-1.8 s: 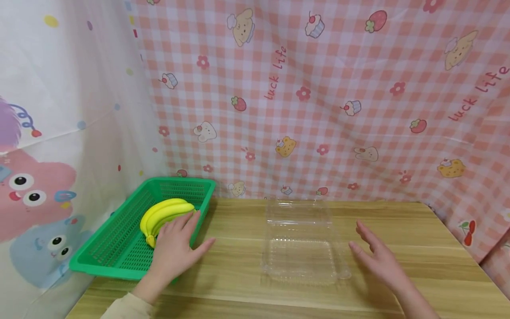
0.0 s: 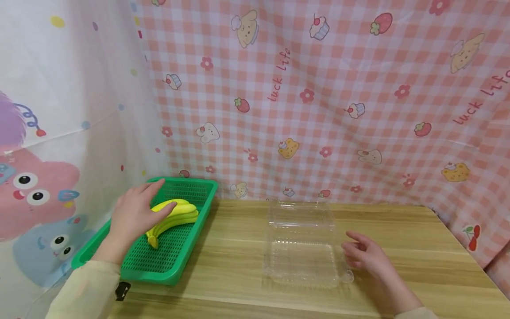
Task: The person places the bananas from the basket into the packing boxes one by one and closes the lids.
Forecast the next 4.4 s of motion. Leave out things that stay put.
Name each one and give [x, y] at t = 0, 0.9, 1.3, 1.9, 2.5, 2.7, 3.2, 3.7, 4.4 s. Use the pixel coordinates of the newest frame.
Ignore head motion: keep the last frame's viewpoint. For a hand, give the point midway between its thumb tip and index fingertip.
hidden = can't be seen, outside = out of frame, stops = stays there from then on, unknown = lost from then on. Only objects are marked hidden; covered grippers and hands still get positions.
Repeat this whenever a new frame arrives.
left hand: [173, 192] [180, 181] [183, 180] [183, 186] [186, 196] [187, 197] [189, 201] [191, 206] [191, 208]

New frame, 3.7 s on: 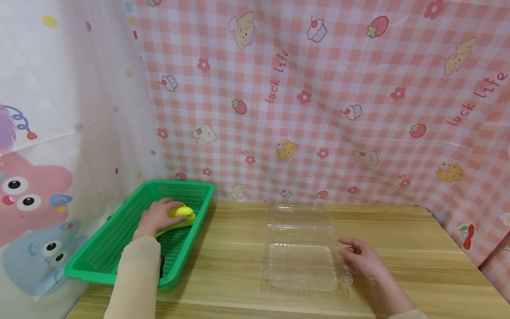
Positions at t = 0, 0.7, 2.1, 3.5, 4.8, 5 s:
yellow banana bunch: [171, 219] [173, 220] [175, 213] [187, 192] [257, 203] [271, 208]
left hand: [188, 208] [188, 211] [185, 201] [198, 184] [262, 200] [276, 206]

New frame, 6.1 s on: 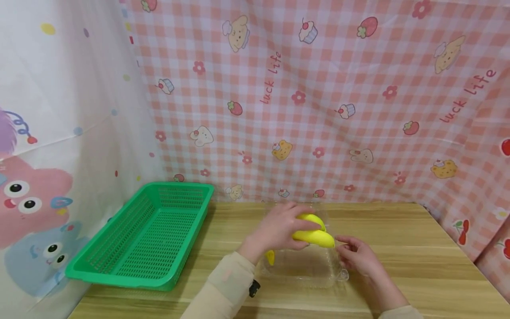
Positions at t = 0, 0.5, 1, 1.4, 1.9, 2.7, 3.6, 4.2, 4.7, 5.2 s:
yellow banana bunch: [302, 233] [306, 244] [306, 251] [306, 254] [305, 255] [304, 254] [300, 250] stops
left hand: [310, 233] [313, 243] [315, 251] [316, 254] [315, 256] [315, 249] [281, 218] [263, 212] [257, 212] [256, 212]
right hand: [331, 239] [331, 239] [331, 239] [331, 240] [331, 240] [331, 239] [334, 231] [332, 221] [331, 216] [327, 215]

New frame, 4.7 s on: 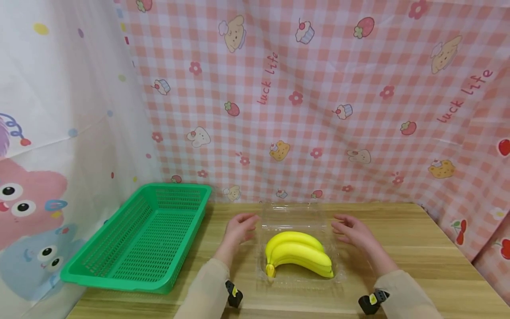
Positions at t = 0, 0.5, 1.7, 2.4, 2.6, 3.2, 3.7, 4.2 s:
clear plastic clamshell box: [296, 245] [296, 245] [297, 240] [297, 233] [297, 233] [297, 234] [297, 235] [297, 238]
left hand: [255, 213] [254, 213] [258, 204] [258, 200] [258, 200] [258, 203] [257, 204] [256, 209]
right hand: [328, 216] [325, 215] [325, 208] [324, 203] [324, 204] [325, 204] [327, 207] [328, 211]

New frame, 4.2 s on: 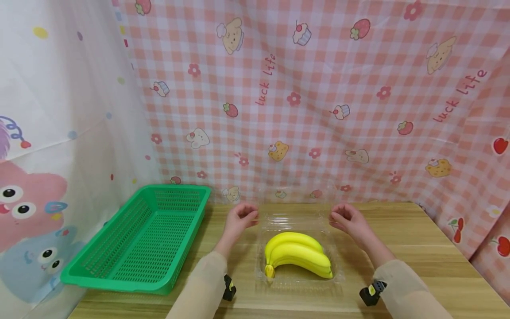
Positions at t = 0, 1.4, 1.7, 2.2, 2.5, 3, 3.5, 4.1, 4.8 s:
clear plastic clamshell box: [296, 237] [297, 251] stops
left hand: [256, 209] [256, 231] [256, 234] [256, 240] [256, 243] [255, 244] [254, 245] [253, 244] [254, 251]
right hand: [327, 210] [332, 231] [331, 236] [332, 240] [333, 242] [332, 242] [333, 244] [335, 243] [338, 248]

